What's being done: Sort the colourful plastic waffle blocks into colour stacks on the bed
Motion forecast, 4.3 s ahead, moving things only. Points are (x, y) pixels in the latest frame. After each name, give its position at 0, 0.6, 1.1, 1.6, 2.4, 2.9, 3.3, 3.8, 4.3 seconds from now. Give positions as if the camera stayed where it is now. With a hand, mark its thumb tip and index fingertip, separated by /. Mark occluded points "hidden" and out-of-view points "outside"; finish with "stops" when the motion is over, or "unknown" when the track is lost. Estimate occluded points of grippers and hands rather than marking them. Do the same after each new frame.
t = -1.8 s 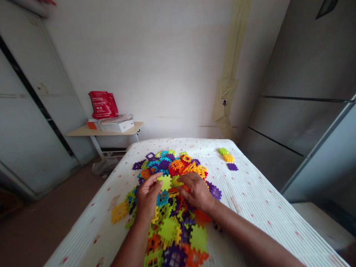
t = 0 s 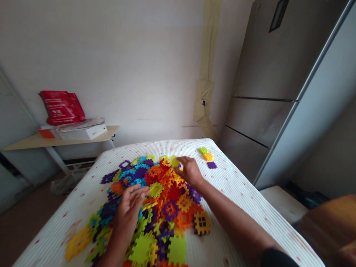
solid lime green waffle block: (175, 161) (203, 148) stops
solid lime green waffle block: (143, 248) (143, 248) (143, 248) (143, 248) (147, 252) (156, 223) (149, 191) (155, 194) (158, 192)
left hand: (145, 192)/(141, 188) (152, 196)/(152, 194) (151, 197)/(152, 194) (149, 197)/(152, 194) (139, 243)/(151, 232) (148, 222)/(149, 221) (146, 196)/(137, 199) (152, 202)/(148, 202) (155, 203)/(154, 200)
right hand: (170, 175)/(171, 166) (203, 149)/(207, 148) (204, 150)/(205, 149) (202, 148)/(203, 146) (200, 176)/(200, 179) (201, 175)/(201, 180) (200, 175)/(201, 180) (194, 177)/(192, 176) (160, 192)/(163, 186)

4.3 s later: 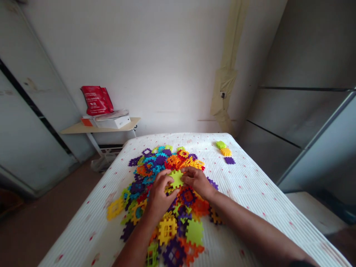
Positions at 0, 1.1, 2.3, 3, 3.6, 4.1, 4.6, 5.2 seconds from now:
solid lime green waffle block: (177, 179) (221, 140) (219, 143) stops
lime green open-centre waffle block: (169, 148) (169, 148) (169, 148) (169, 148) (169, 148) (170, 148) (172, 147) (198, 144)
left hand: (175, 188)/(173, 185) (174, 184)/(173, 181) (173, 185)/(174, 183) (169, 168)/(173, 167) (172, 149)/(166, 148) (169, 152)/(167, 149) (170, 150)/(168, 148) (199, 145)/(191, 146)
right hand: (180, 179)/(181, 174) (220, 142)/(224, 138) (220, 145)/(223, 143) (230, 173)/(225, 171) (225, 172)/(223, 174) (225, 172)/(224, 176) stops

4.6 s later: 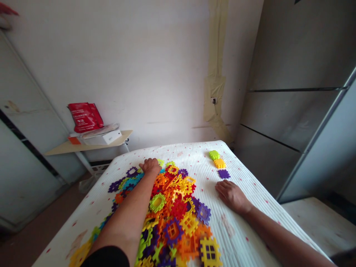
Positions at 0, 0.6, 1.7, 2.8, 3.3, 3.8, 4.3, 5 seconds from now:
lime green open-centre waffle block: (160, 163) (188, 158) (203, 162) (205, 158) stops
lime green open-centre waffle block: (170, 164) (170, 164) (170, 164) (170, 164) (170, 164) (171, 164) (182, 157) (195, 166)
left hand: (158, 167)/(157, 164) (189, 159)/(181, 160) (201, 163)/(200, 160) (188, 159)/(185, 157) (170, 165)/(167, 162) (171, 163)/(169, 160) (179, 157)/(177, 156) (195, 167)/(194, 163)

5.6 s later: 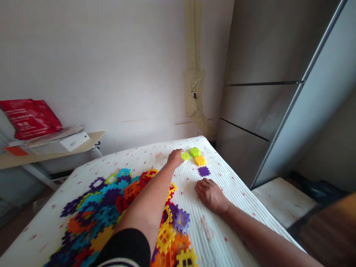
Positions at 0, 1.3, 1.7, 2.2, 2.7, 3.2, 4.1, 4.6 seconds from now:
solid lime green waffle block: hidden outside outside outside outside (192, 190) (191, 181) (195, 149)
left hand: (185, 156)/(184, 152) (87, 205)/(91, 195) (36, 238)/(43, 231) (34, 242)/(39, 236) (36, 241)/(42, 234) (37, 241)/(41, 234) unknown
right hand: (198, 192)/(199, 195) (199, 191)/(198, 191) outside outside outside (190, 188)/(188, 185) (189, 185)/(193, 178) (195, 151)/(199, 150)

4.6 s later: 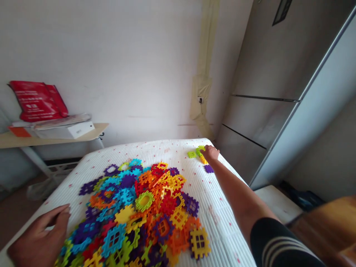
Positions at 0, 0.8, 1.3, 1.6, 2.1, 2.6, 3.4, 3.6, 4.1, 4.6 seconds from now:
lime green window waffle block: outside outside outside outside outside outside (145, 197) (149, 191) (164, 171) (190, 165)
right hand: (202, 150)/(205, 150) (197, 150)/(200, 149) (203, 192)/(203, 190) (202, 192)/(202, 191) (202, 192)/(203, 191) (202, 190)/(203, 193) stops

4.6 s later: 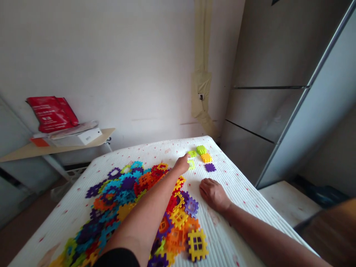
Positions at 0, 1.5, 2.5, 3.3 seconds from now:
lime green window waffle block: (190, 165) (193, 153) (185, 158) (185, 158)
left hand: (191, 162)/(189, 158) (192, 155)/(193, 148) (37, 236)/(49, 226) (37, 240)/(50, 228)
right hand: (201, 187)/(203, 193) (200, 189)/(202, 194) (201, 192)/(201, 190) outside

